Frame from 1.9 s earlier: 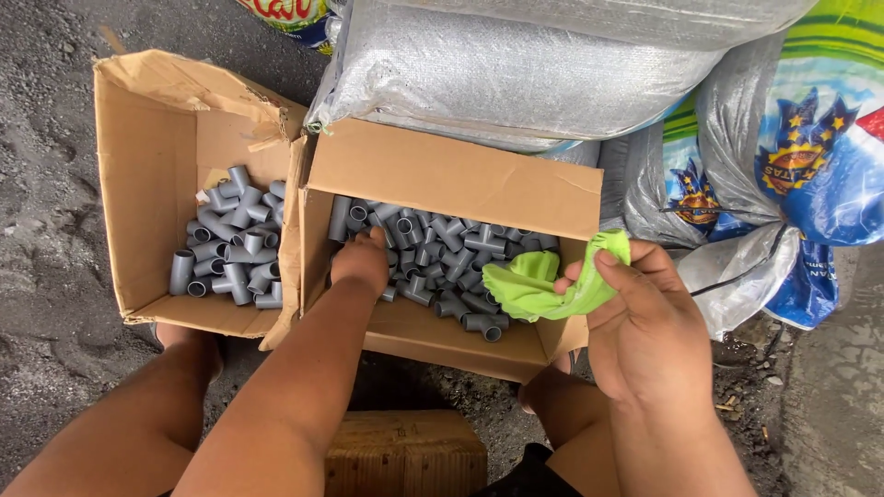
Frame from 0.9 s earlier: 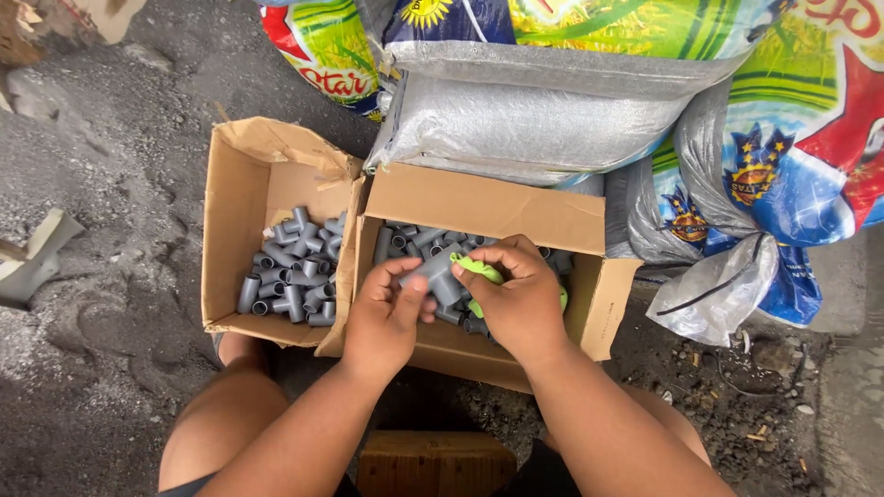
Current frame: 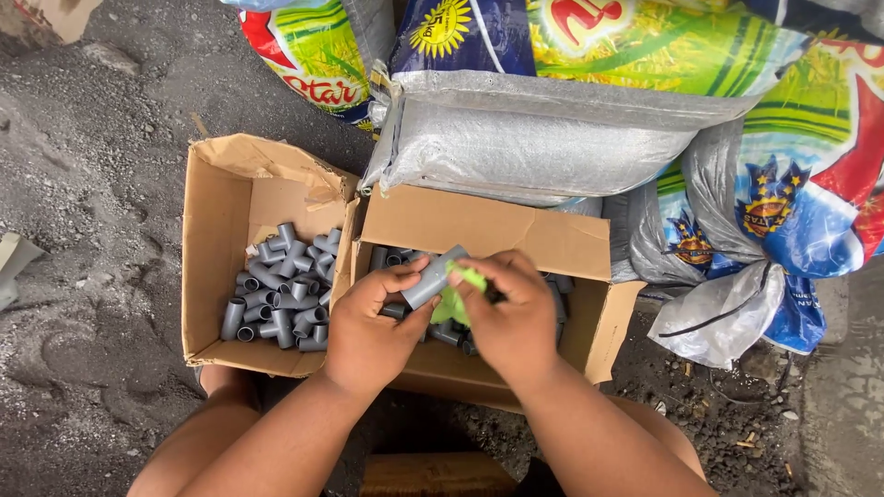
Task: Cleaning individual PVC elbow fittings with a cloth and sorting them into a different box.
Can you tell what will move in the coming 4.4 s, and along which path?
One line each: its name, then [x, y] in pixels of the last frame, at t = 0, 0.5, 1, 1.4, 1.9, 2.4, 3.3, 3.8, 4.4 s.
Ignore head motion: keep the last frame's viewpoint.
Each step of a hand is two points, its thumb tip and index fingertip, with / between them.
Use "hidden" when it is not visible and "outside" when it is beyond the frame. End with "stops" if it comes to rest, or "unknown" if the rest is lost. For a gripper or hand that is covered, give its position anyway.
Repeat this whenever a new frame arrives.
green cloth: [457, 297] [449, 305] [447, 307] [440, 308] [441, 308] [436, 327] [449, 314] [432, 321] [428, 322]
gray PVC tee fitting: [434, 279] [417, 285] [419, 290] [426, 272] [422, 276] [428, 315] [418, 321] [396, 331] [405, 313]
left hand: [434, 297]/[418, 279] [422, 308]/[400, 284] [418, 298]/[414, 298] [412, 298]/[416, 297] [414, 300]/[420, 305] [421, 317]/[434, 302] [423, 320]/[418, 317] [399, 332]/[391, 331] [402, 320]/[400, 323]
right hand: [459, 281]/[458, 265] [455, 269]/[455, 252] [449, 275]/[452, 261] [439, 292]/[436, 273] [445, 282]/[439, 266] [433, 277]/[425, 300] unknown

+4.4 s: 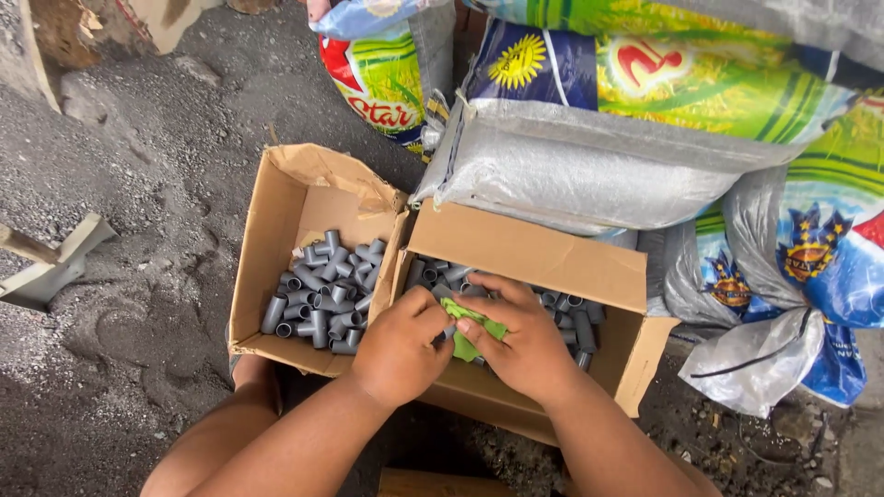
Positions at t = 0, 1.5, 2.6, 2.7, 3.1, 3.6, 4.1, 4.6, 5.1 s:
green cloth: [472, 329] [456, 343] [460, 350] [462, 341] [457, 350] [458, 353] [465, 353] [468, 343] [471, 344]
gray PVC tee fitting: [449, 320] [437, 337] [443, 341] [442, 344] [441, 340] [459, 324] [460, 309] [453, 297] [450, 299]
left hand: [445, 327]/[443, 328] [434, 293]/[441, 314] [450, 292]/[434, 320] [450, 295]/[437, 319] [443, 285]/[438, 315] [466, 307]/[463, 290] [464, 295]/[460, 291] [459, 296]/[450, 266] [468, 317]/[459, 279]
right hand: [464, 322]/[456, 301] [443, 345]/[439, 321] [454, 332]/[446, 314] [448, 343]/[444, 323] [423, 386]/[437, 305] [473, 323]/[460, 295] [480, 315]/[459, 299] [470, 303]/[468, 297] [478, 305]/[471, 298]

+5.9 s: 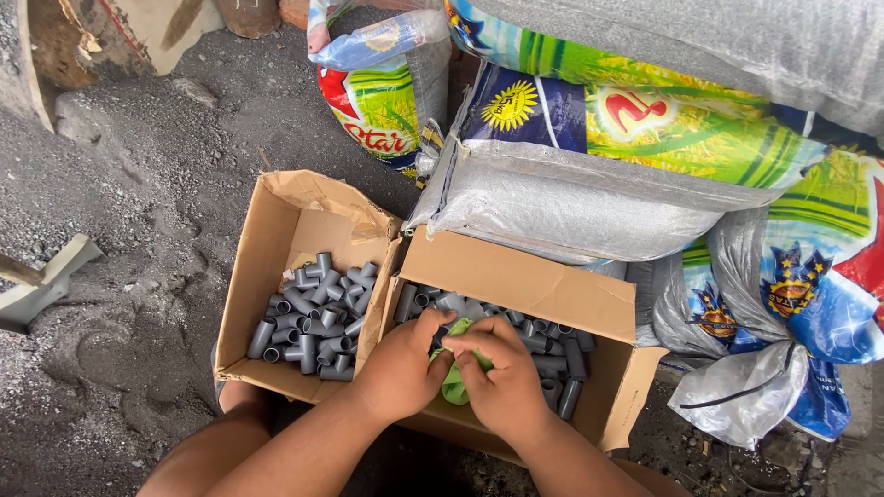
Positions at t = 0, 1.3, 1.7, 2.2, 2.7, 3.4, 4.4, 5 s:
green cloth: [460, 367] [465, 365] [475, 357] [482, 356] [477, 357] [475, 353] [465, 358] [450, 372]
gray PVC tee fitting: [441, 337] [457, 319] [445, 314] [418, 335] [431, 321] [425, 318] [439, 363] [436, 370]
left hand: [445, 355]/[450, 319] [449, 351]/[458, 309] [436, 330]/[448, 304] [433, 315]/[427, 324] [426, 304]/[431, 295] [412, 308]/[426, 326] [441, 332]/[445, 358] [442, 342]/[442, 359]
right hand: [462, 350]/[445, 341] [449, 346]/[449, 330] [501, 311]/[496, 305] [513, 305]/[509, 301] [518, 316]/[505, 302] [486, 344]/[490, 336] [453, 350]/[458, 340] [435, 374]/[434, 358]

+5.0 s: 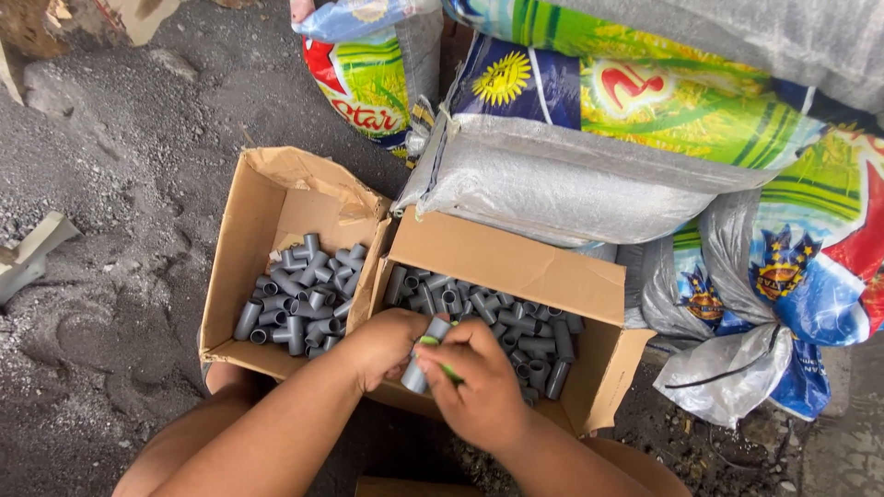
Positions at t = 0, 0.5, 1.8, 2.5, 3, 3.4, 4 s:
gray PVC tee fitting: [425, 353] [423, 344] [425, 339] [425, 327] [425, 321] [444, 320] [435, 326]
left hand: [431, 325]/[432, 343] [427, 313]/[427, 334] [416, 309]/[426, 327] [401, 289]/[421, 332] [413, 297]/[419, 322] [436, 337]/[441, 317] [433, 337]/[449, 309]
right hand: [425, 358]/[423, 342] [429, 352]/[427, 330] [437, 339]/[439, 327] [437, 335]/[433, 313] [420, 382]/[443, 314] [434, 400]/[452, 328] [427, 390]/[452, 316]

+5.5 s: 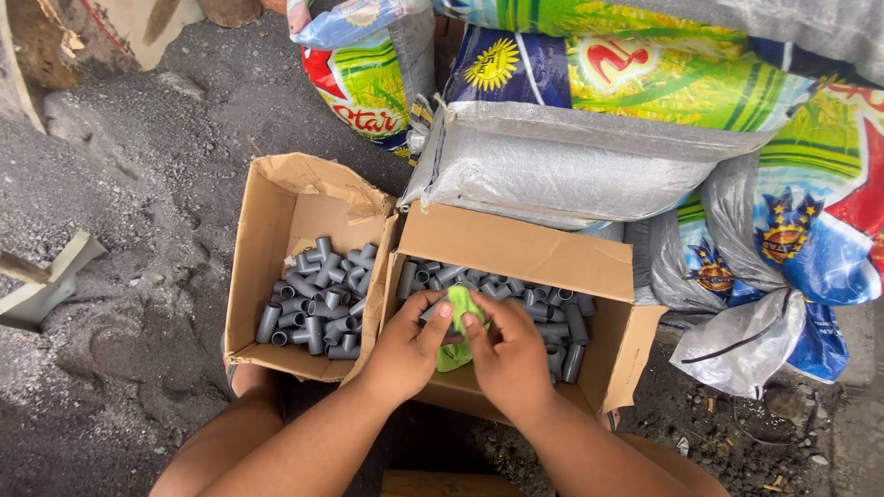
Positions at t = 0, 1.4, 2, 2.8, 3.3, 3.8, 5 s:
green cloth: [459, 331] [454, 331] [467, 325] [469, 321] [461, 311] [462, 323] [454, 321]
gray PVC tee fitting: [438, 316] [428, 300] [444, 291] [450, 293] [436, 286] [445, 291] [430, 284]
left hand: [445, 305]/[452, 298] [399, 282]/[406, 286] [438, 290]/[442, 288] [443, 295]/[447, 291] [435, 293]/[441, 289] [424, 279]/[438, 304] [428, 288]/[434, 313]
right hand: [465, 323]/[470, 293] [460, 311]/[460, 302] [477, 299]/[471, 287] [482, 295]/[480, 280] [468, 300]/[457, 285] [478, 289]/[478, 272] [459, 304]/[459, 300]

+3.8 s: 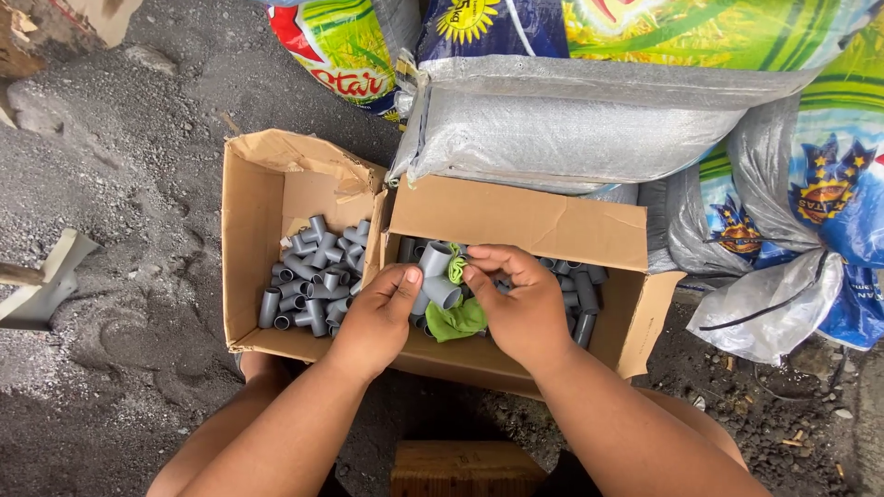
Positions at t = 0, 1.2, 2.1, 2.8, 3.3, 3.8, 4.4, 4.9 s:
gray PVC tee fitting: [435, 277] [420, 270] [420, 267] [447, 288] [415, 269] [421, 332] [400, 365] [425, 356]
left hand: [411, 267]/[429, 292] [417, 275]/[427, 300] [410, 270]/[423, 295] [453, 295]/[450, 300] [419, 281]/[408, 271] [421, 344]/[411, 320] [394, 383]/[395, 355] [420, 372]/[419, 345]
right hand: [470, 274]/[469, 256] [451, 291]/[450, 287] [436, 306]/[448, 294] [476, 271]/[476, 264] [455, 271]/[450, 268] [449, 321]/[461, 297] [484, 345]/[502, 314] [486, 303]/[463, 292]

